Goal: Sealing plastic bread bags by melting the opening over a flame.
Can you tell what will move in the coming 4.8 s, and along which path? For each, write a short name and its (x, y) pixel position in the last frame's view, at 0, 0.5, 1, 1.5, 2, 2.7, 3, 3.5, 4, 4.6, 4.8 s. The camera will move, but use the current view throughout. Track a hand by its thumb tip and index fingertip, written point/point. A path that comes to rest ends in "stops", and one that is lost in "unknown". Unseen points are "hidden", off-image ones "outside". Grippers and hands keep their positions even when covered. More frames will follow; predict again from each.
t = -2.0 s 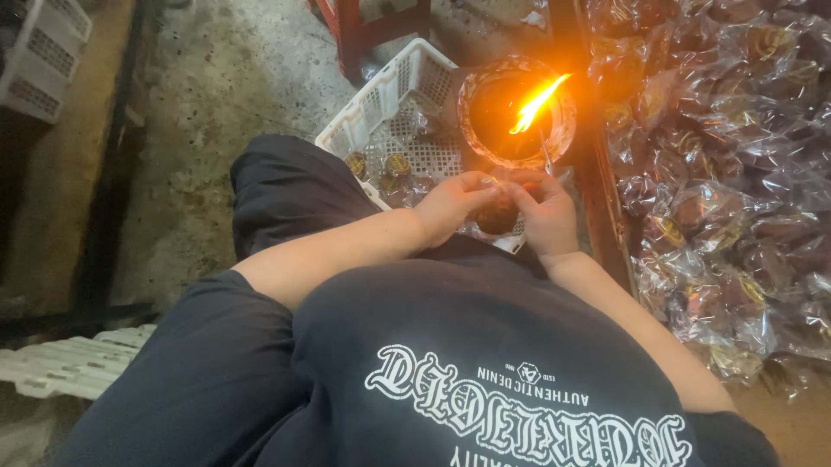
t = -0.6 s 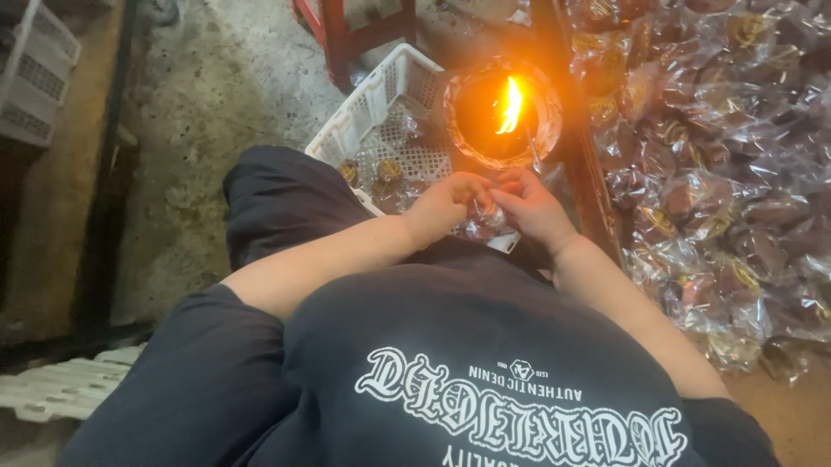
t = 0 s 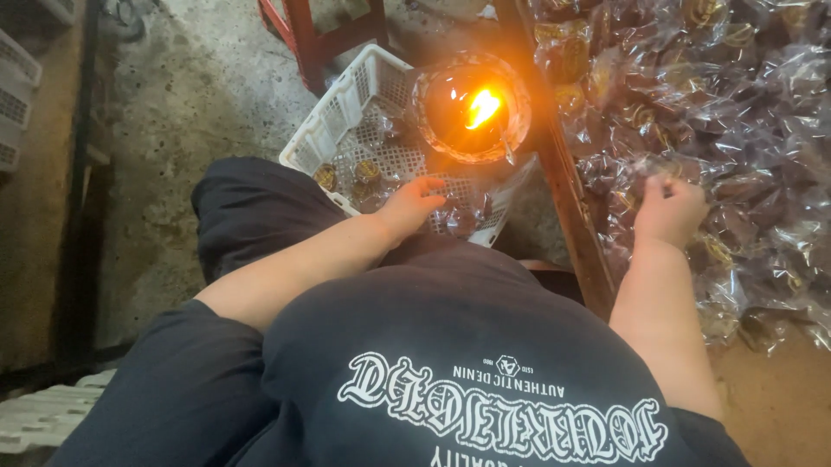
bread bun in clear plastic bag: (665, 179) (482, 200) (464, 209) (479, 178) (470, 191) (443, 210) (443, 210) (443, 210) (443, 210) hidden hidden
bread bun in clear plastic bag: hidden hidden hidden hidden hidden (620, 141) (620, 141) (620, 141) (630, 153) (617, 134) (538, 165)
left hand: (441, 198)/(442, 184) (477, 210)/(474, 167) (463, 186)/(464, 174) (421, 154)/(422, 148) (457, 202)/(449, 180) (424, 202)/(423, 175) (434, 199)/(430, 180) (432, 199)/(428, 183) (429, 194)/(429, 179) (448, 187)/(443, 170) (477, 190)/(471, 165)
right hand: (660, 179)/(653, 208) (514, 181)/(497, 183) (470, 176)/(466, 182) (479, 156)/(486, 161) (460, 159)/(462, 171) (589, 170)/(587, 149) (596, 185)/(601, 156) (608, 165)/(609, 171) (635, 158)/(637, 162) (609, 148)/(628, 133) (542, 159)/(563, 120)

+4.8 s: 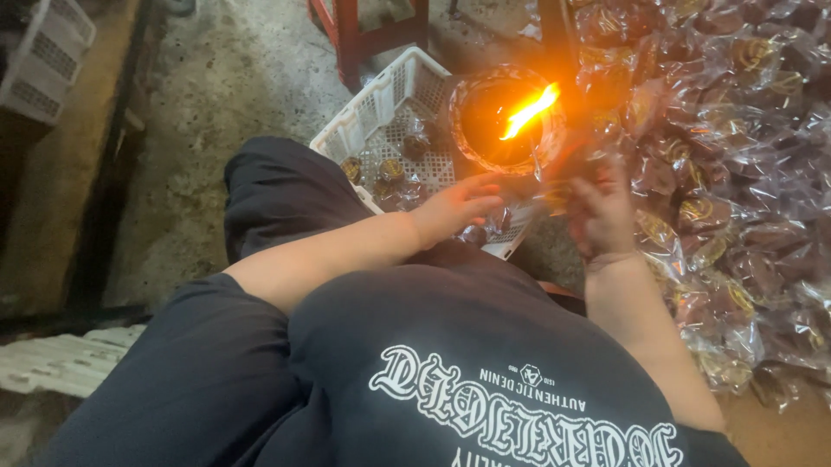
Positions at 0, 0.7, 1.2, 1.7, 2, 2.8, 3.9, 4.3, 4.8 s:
bread bun in clear plastic bag: (566, 184) (483, 209) (489, 201) (495, 197) (506, 186) (506, 191) (490, 173) stops
left hand: (503, 199)/(499, 174) (497, 186)/(495, 188) (506, 184)/(501, 170) (505, 166)/(499, 162) (505, 178)/(488, 167) (509, 196)/(498, 183) (484, 191)/(482, 171) (509, 185)/(494, 175) (501, 174)/(488, 168)
right hand: (571, 178)/(598, 143) (490, 213)/(489, 208) (500, 186)/(506, 181) (497, 193)/(500, 184) (505, 173)/(498, 176) (537, 166)/(535, 182) (538, 173)/(522, 155) (518, 174)/(513, 157) (518, 174)/(514, 156)

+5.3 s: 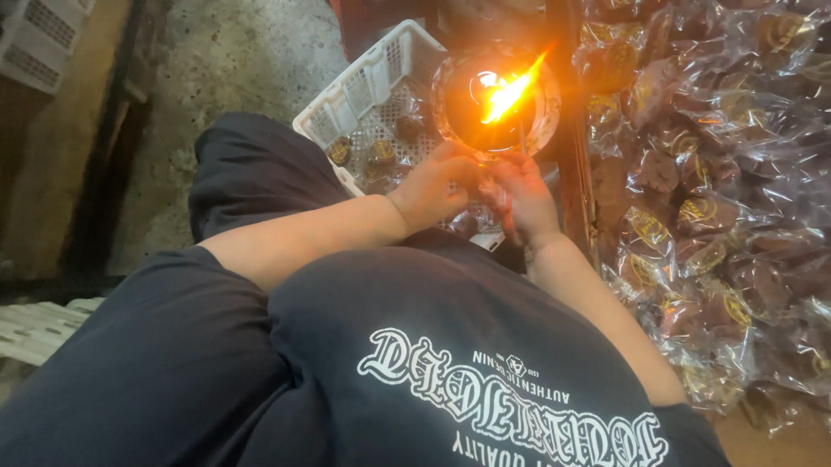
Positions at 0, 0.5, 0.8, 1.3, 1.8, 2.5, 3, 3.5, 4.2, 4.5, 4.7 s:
bread bun in clear plastic bag: (478, 189) (417, 198) (417, 198) (417, 198) (417, 198) (417, 198) (417, 198) (417, 198) (417, 198) hidden hidden
left hand: (477, 189)/(482, 186) (343, 146)/(331, 114) (298, 149)/(276, 130) (299, 136)/(284, 133) (289, 139)/(274, 138) (305, 136)/(292, 135) (305, 142)/(304, 144) (322, 139)/(315, 136) stops
right hand: (489, 165)/(504, 157) (517, 154)/(507, 153) (500, 168)/(496, 165) (608, 151)/(638, 113) outside/(822, 188) (763, 167)/(796, 203) (711, 179)/(735, 205) (717, 188)/(716, 220) (714, 204)/(719, 201) (716, 214)/(748, 210) (689, 240)/(726, 229)

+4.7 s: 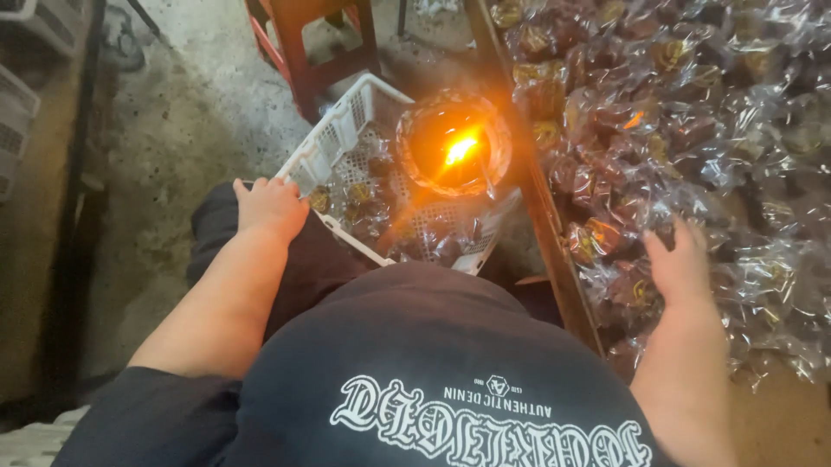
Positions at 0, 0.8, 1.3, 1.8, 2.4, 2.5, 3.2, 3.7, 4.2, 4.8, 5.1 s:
bread bun in clear plastic bag: hidden (471, 195) (459, 232) (457, 239) (455, 232) (456, 232) (446, 232) (453, 221) (458, 200) (458, 231) (457, 224)
left hand: (305, 196)/(294, 196) (443, 180)/(443, 165) (450, 206)/(457, 218) (470, 218)/(467, 217) (456, 201)/(452, 200) (454, 200)/(452, 199) (451, 202)/(449, 202) (428, 186)/(428, 181) (458, 213)/(441, 197) (449, 226)/(459, 206) (444, 231)/(455, 210)
right hand: (650, 230)/(676, 215) (467, 228)/(476, 156) (457, 253)/(461, 202) (465, 216)/(468, 205) (458, 221)/(457, 224) (459, 215)/(458, 219) (448, 234)/(446, 214) (462, 214)/(454, 203) (468, 198)/(463, 177) (452, 215)/(464, 195) (472, 203)/(476, 189)

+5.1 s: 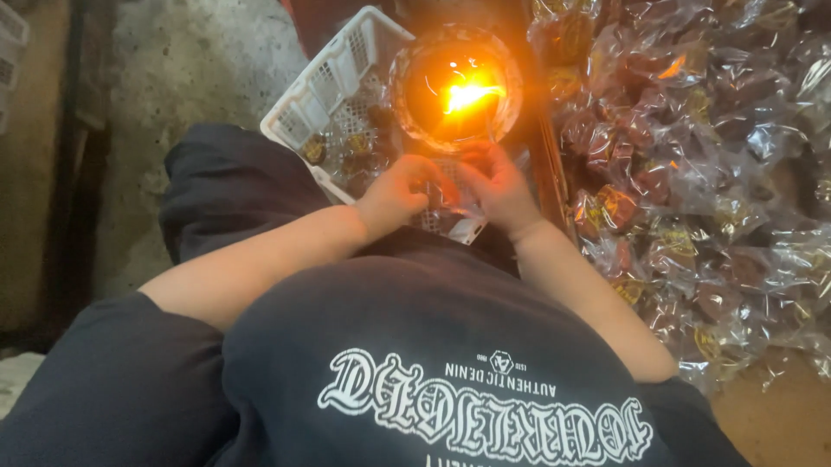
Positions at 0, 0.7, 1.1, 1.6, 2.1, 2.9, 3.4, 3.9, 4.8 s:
bread bun in clear plastic bag: (448, 192) (437, 215) hidden hidden hidden hidden hidden hidden hidden
bread bun in clear plastic bag: hidden (672, 126) (485, 155) (441, 174) (451, 195) (454, 169) (456, 194) (439, 216) hidden
bread bun in clear plastic bag: hidden hidden hidden hidden hidden hidden hidden (577, 126) (614, 120)
left hand: (432, 199)/(445, 177) (416, 194)/(415, 180) (439, 183)/(429, 151) (437, 177)/(439, 148) (446, 170)/(445, 168) (452, 171)/(437, 161) (438, 202)/(455, 184) (430, 200)/(431, 180) (435, 202)/(435, 187)
right hand: (465, 170)/(471, 153) (679, 122)/(699, 110) (455, 190)/(479, 144) (458, 167)/(462, 174) (449, 177)/(448, 168) (466, 157)/(460, 149) (472, 169)/(471, 155) (544, 134)/(567, 121) (598, 122)/(642, 109)

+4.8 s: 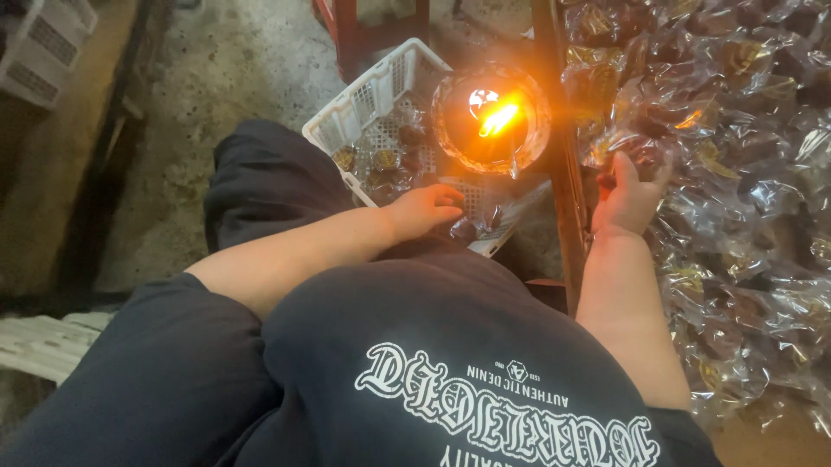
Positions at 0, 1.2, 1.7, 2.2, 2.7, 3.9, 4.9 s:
bread bun in clear plastic bag: (632, 158) (477, 198) (474, 197) (473, 206) (467, 201) (481, 208) (460, 226)
left hand: (461, 212)/(460, 199) (470, 201)/(467, 172) (485, 199)/(480, 180) (484, 173)/(479, 171) (464, 158)/(466, 157) (464, 204)/(488, 196) (455, 214)/(455, 192)
right hand: (618, 157)/(659, 151) (496, 179)/(498, 185) (496, 180)/(495, 183) (474, 193)/(474, 193) (479, 190)/(474, 178) (511, 174)/(521, 164) (592, 183)/(639, 154)

